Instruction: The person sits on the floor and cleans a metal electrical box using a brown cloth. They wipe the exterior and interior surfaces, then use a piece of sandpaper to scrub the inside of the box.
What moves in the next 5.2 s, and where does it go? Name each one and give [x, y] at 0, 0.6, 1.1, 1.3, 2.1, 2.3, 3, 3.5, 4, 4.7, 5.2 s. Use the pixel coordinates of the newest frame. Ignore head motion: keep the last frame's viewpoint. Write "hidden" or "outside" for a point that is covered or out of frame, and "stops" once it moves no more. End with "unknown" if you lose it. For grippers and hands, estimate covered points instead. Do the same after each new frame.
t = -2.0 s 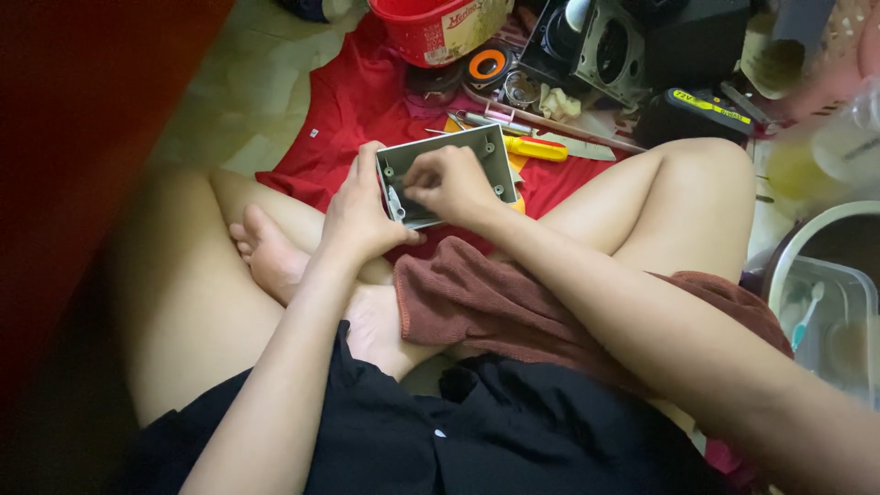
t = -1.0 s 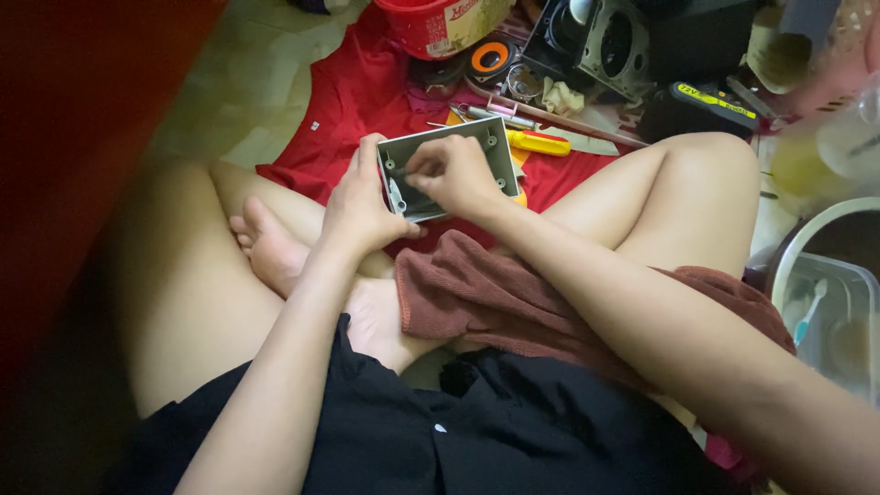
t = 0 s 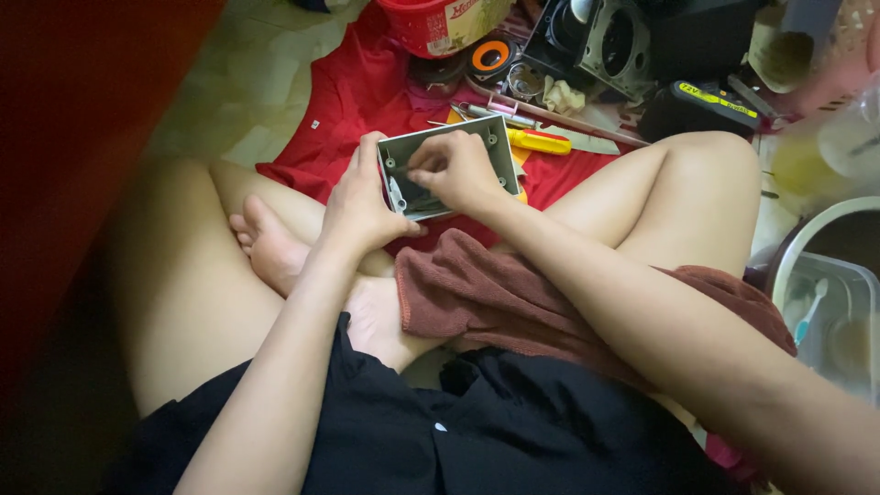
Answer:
small piece of sandpaper: [404, 172] [402, 179] [408, 184] [409, 192] [415, 190] [414, 196] [408, 194] [409, 184] [404, 178] [408, 179] [410, 186]

